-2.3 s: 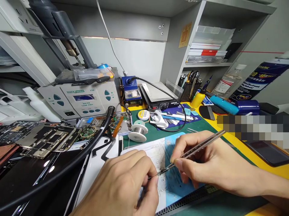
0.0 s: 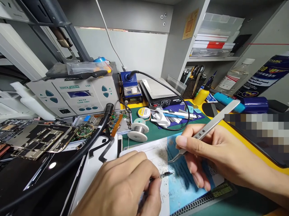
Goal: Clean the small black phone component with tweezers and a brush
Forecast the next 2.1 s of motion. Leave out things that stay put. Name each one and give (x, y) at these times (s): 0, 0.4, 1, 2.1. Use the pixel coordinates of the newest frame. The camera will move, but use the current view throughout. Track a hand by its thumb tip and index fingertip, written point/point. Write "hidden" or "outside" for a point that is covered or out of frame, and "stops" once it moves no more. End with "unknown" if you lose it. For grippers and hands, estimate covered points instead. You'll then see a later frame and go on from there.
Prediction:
metal tweezers: (205, 130) (202, 127) (199, 125) (203, 132)
left hand: (143, 175)/(153, 188) (146, 172)/(156, 182) (147, 172)/(157, 181) (148, 173)/(153, 189)
right hand: (173, 153)/(188, 154) (175, 155)/(178, 151) (176, 147)/(179, 149) (172, 168)/(182, 157)

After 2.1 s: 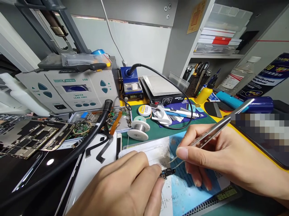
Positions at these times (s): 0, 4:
metal tweezers: (211, 132) (214, 137)
right hand: (177, 171)/(187, 158) (174, 173)/(189, 165)

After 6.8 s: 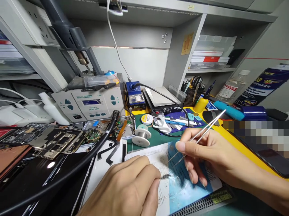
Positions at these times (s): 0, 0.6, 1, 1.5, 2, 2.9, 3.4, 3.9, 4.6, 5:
metal tweezers: (199, 137) (202, 139) (205, 149) (205, 145) (204, 138) (203, 138) (203, 136) stops
small black phone component: (164, 176) (158, 184) (158, 186) (158, 175) (157, 191) (162, 196) (160, 179) (159, 174) (159, 172) (161, 171)
left hand: (149, 175)/(154, 188) (152, 175)/(157, 190) (155, 173)/(158, 184) (153, 167)/(160, 173) (146, 182)/(162, 191) (150, 194)/(161, 197) (148, 176)/(156, 184) (149, 166)/(155, 178) stops
right hand: (173, 155)/(186, 154) (175, 162)/(187, 158) (176, 182)/(189, 175) (176, 174)/(189, 169) (174, 161)/(182, 165) (174, 160)/(183, 164) (174, 154)/(183, 157) (174, 153)/(182, 156) (174, 154)/(182, 157) (173, 155)/(181, 159)

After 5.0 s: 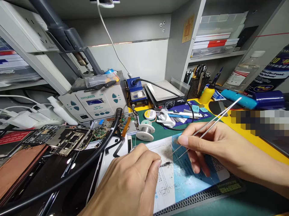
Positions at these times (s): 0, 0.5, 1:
metal tweezers: (208, 127) (207, 128) (209, 134)
right hand: (177, 147)/(184, 151) (176, 149)/(185, 154) (172, 167)/(175, 158)

